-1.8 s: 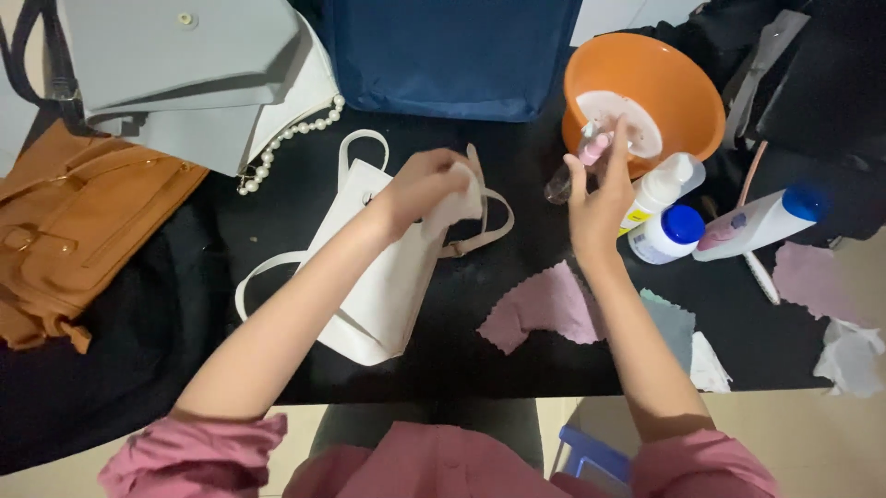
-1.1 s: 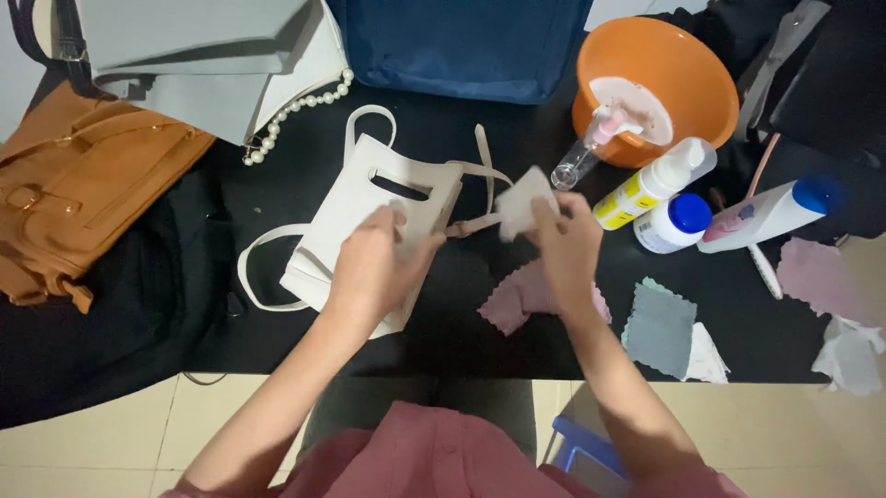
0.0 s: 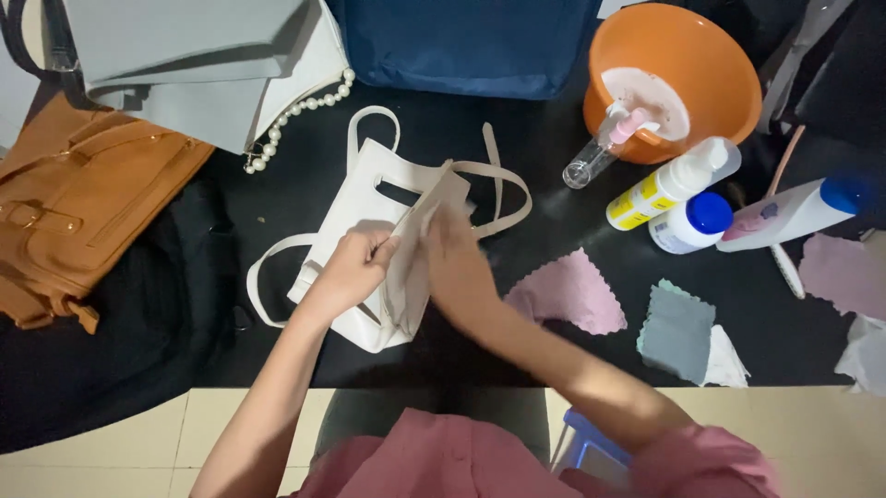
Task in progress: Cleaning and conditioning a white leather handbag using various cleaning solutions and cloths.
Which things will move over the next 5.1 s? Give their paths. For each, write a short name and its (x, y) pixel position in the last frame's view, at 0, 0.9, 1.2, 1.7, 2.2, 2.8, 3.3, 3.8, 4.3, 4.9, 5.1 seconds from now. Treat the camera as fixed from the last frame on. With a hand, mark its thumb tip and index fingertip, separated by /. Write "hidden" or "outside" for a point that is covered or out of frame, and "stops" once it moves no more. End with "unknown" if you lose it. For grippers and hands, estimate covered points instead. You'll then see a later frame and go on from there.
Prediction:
white wipe: hidden hidden (458, 195) (454, 188) (456, 187) (456, 177) (426, 212) (414, 226) (408, 251) (450, 203) (464, 187)
left hand: (390, 239)/(384, 268) (397, 233)/(393, 268) (401, 231)/(409, 241) (399, 224)/(400, 252) (400, 221)/(403, 247) stops
right hand: (441, 246)/(434, 215) (414, 310)/(406, 275) (443, 223)/(448, 191) (428, 210)/(428, 177) (432, 210)/(431, 174) (439, 194)/(446, 160) (414, 236)/(412, 196) (414, 260)/(413, 219) (411, 298)/(401, 252) (417, 304)/(412, 267) (447, 217)/(442, 177)

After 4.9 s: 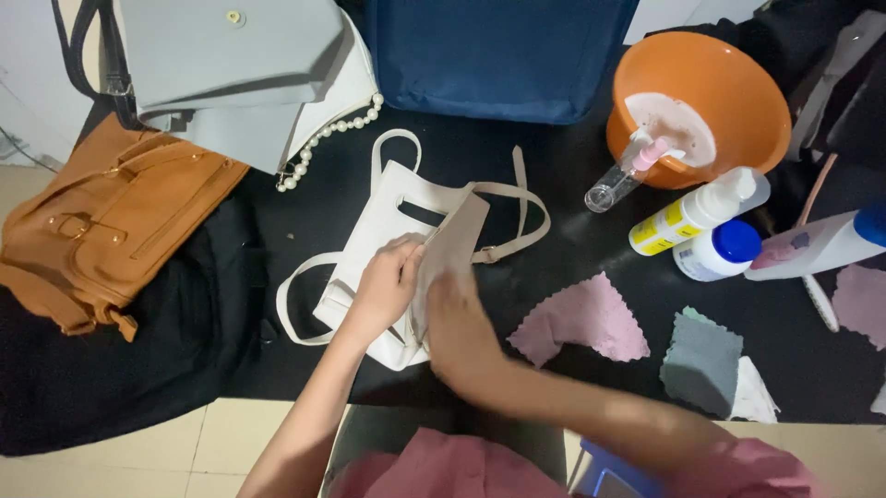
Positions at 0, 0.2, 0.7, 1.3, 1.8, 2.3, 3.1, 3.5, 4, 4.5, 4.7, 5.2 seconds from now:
white wipe: (473, 221) (487, 206) (443, 292) (444, 286) (426, 305) (425, 284) (423, 251) (435, 209) (419, 285) (463, 232) (479, 213) hidden
left hand: (423, 240)/(428, 266) (426, 239)/(431, 263) (423, 244)/(427, 249) (420, 244)/(425, 250) (420, 242)/(427, 252) (423, 237)/(431, 249) (405, 249)/(415, 259) (412, 240)/(421, 259) (419, 238)/(427, 262) (417, 245)/(431, 246) stops
right hand: (437, 320)/(433, 283) (469, 235)/(465, 196) (444, 328)/(431, 287) (442, 309)/(451, 265) (425, 341)/(423, 297) (417, 332)/(421, 291) (418, 300)/(413, 269) (414, 263)/(427, 208) (417, 325)/(400, 285) (440, 300)/(433, 266) (464, 259)/(458, 226) (464, 277)/(449, 249)

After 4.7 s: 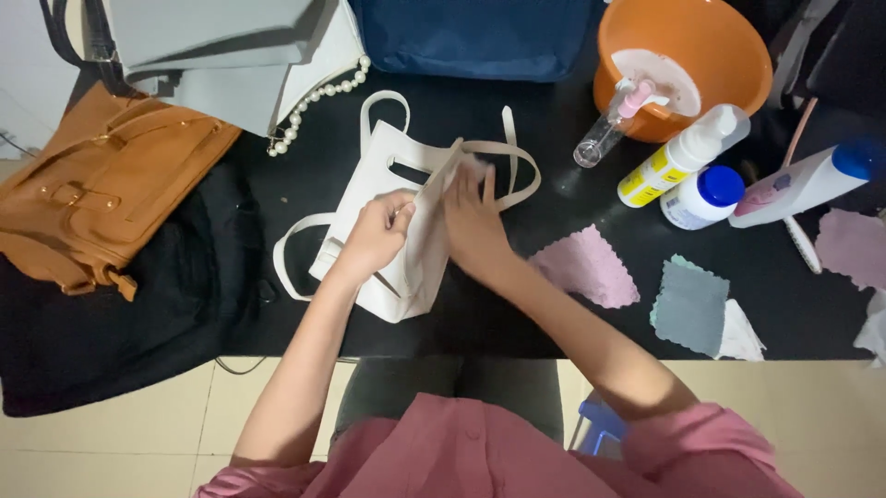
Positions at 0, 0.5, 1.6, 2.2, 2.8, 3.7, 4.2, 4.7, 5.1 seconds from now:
white wipe: (471, 169) hidden (450, 273) (479, 153) (468, 154) (433, 256) (428, 268) (435, 264) (425, 269)
right hand: (457, 215)/(450, 184) (458, 231)/(443, 206) (444, 323)/(429, 294) (461, 172)/(458, 148) (455, 181)/(457, 143) (442, 290)/(425, 258) (439, 296)/(415, 272) (436, 287)/(413, 255) (434, 286)/(417, 247)

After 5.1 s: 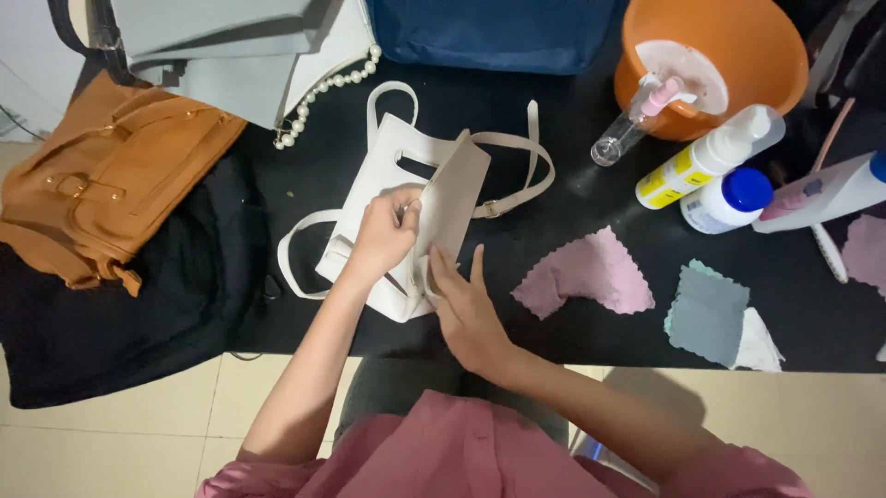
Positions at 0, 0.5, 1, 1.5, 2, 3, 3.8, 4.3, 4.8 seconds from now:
white wipe: (432, 271) (468, 243) (421, 232) (439, 237) (435, 268) (458, 191) (475, 159) (471, 147) (439, 261)
right hand: (441, 289)/(424, 247) (478, 243)/(471, 263) (430, 275)/(403, 248) (448, 275)/(432, 251) (447, 309)/(431, 268) (458, 222)/(457, 176) (441, 188)/(442, 165) (425, 176)/(452, 148) (404, 303)/(417, 252)

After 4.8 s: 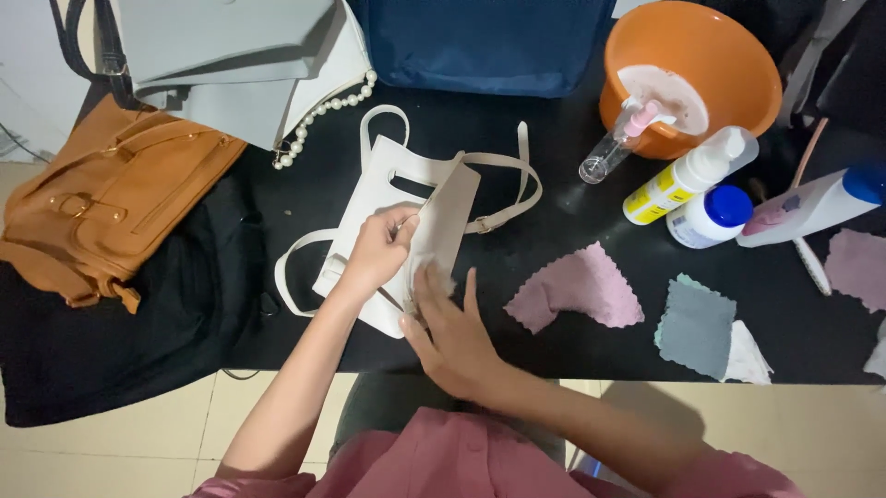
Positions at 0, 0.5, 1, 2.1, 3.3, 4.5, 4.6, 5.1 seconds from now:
white wipe: (433, 277) (426, 299) (429, 297) (431, 283) (444, 168) (437, 167) (417, 200) (456, 183)
left hand: (418, 215)/(431, 214) (416, 217)/(429, 215) (416, 217)/(428, 216) (415, 217)/(426, 216) (409, 234)/(417, 229) (415, 215)/(428, 215) (410, 218)/(423, 215) (410, 216)/(421, 214)
right hand: (399, 318)/(412, 269) (436, 325)/(441, 275) (416, 330)/(402, 295) (415, 314)/(411, 290) (409, 222)/(407, 187) (450, 177)/(432, 161) (427, 216)/(413, 205) (448, 207)/(442, 203)

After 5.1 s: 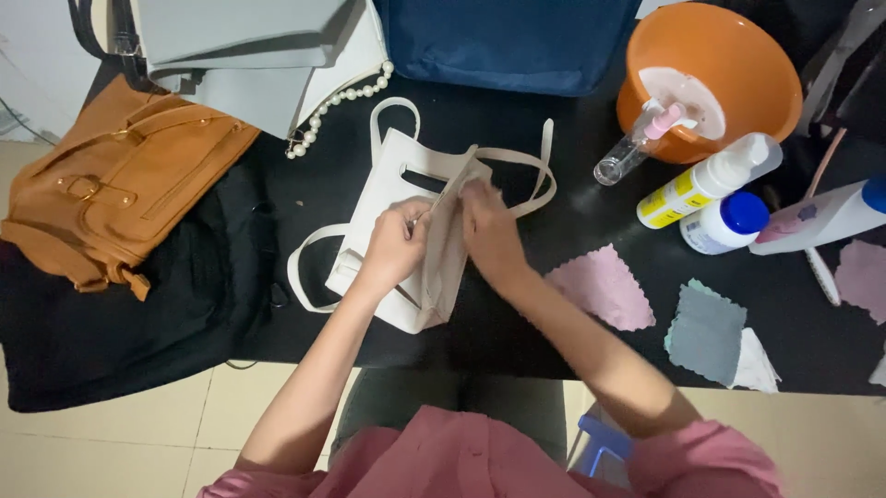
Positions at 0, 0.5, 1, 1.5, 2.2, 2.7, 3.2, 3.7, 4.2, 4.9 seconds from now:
white wipe: (475, 177) (452, 278) (484, 299) (634, 280) (676, 279) stops
pink scalloped cloth: (598, 286) (598, 286) (598, 286) (598, 286) (598, 286) (611, 275) (497, 169) (470, 253) (483, 314) (481, 161)
left hand: (428, 209)/(438, 207) (428, 214)/(441, 210) (431, 213)/(443, 209) (443, 209)/(448, 207) (462, 214)/(453, 212) (451, 213)/(450, 216) (428, 219)/(435, 218) (428, 216)/(438, 222) (431, 219)/(442, 219) (430, 207)/(439, 203)
right hand: (466, 201)/(459, 197) (453, 292)/(444, 283) (517, 272)/(489, 276) (664, 275)/(655, 256) (583, 289)/(629, 253) (590, 243)/(586, 267) (463, 184)/(472, 155) (446, 286)/(439, 251) (486, 314)/(483, 327) (453, 164)/(476, 130)

